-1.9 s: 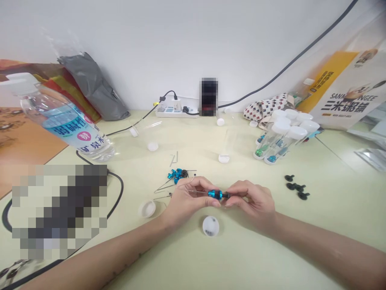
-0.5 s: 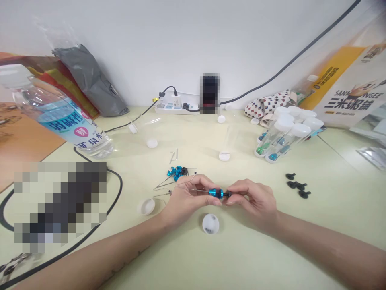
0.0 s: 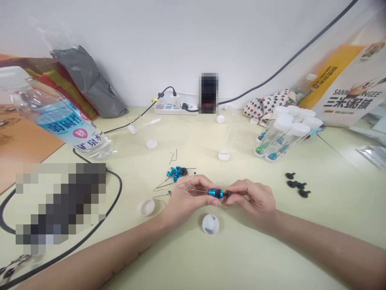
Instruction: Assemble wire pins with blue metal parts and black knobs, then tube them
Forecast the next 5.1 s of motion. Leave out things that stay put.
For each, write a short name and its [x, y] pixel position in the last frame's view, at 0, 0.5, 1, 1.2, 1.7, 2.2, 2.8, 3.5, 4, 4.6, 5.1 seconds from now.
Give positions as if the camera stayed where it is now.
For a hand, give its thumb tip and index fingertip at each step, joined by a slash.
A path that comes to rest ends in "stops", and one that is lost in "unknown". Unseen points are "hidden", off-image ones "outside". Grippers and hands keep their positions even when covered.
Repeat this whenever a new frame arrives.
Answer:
blue metal part with wire pin and black knob: [218, 193] [217, 193] [217, 192] [215, 189] [214, 188] [214, 189] [215, 189] [215, 189] [215, 189] [213, 185] [213, 185]
left hand: [221, 204]/[217, 193] [221, 204]/[218, 193] [222, 203]/[217, 193] [219, 197]/[214, 189] [219, 198]/[214, 188] [218, 199]/[214, 189] [219, 199]/[215, 189] [218, 199]/[214, 190] [220, 199]/[216, 189] [216, 190]/[209, 183] [217, 194]/[210, 186]
right hand: [228, 198]/[228, 196] [229, 198]/[227, 196] [229, 196]/[227, 196] [229, 194]/[224, 188] [226, 198]/[222, 187] [226, 198]/[222, 188] [226, 199]/[221, 190] [226, 199]/[221, 191] [225, 198]/[220, 191] [226, 193]/[220, 175] [227, 192]/[223, 185]

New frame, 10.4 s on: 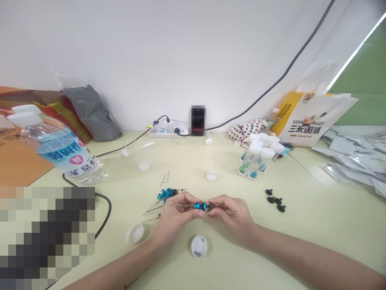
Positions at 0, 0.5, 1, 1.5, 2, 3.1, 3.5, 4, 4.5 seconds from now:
right hand: [213, 211]/[209, 208] [213, 210]/[208, 207] [213, 210]/[208, 209] [214, 210]/[209, 209] [213, 210]/[208, 208] [214, 213]/[211, 209] [214, 213]/[210, 210] [213, 214]/[211, 213] [213, 213]/[211, 216]

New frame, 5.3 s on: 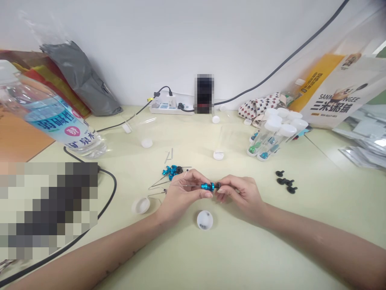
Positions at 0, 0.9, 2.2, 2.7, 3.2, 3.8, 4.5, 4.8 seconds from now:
right hand: [220, 189]/[218, 193] [221, 189]/[217, 185] [220, 191]/[217, 188] [219, 190]/[217, 190] [220, 190]/[218, 192] [220, 189]/[218, 193] [220, 190]/[217, 182] [222, 189]/[218, 184]

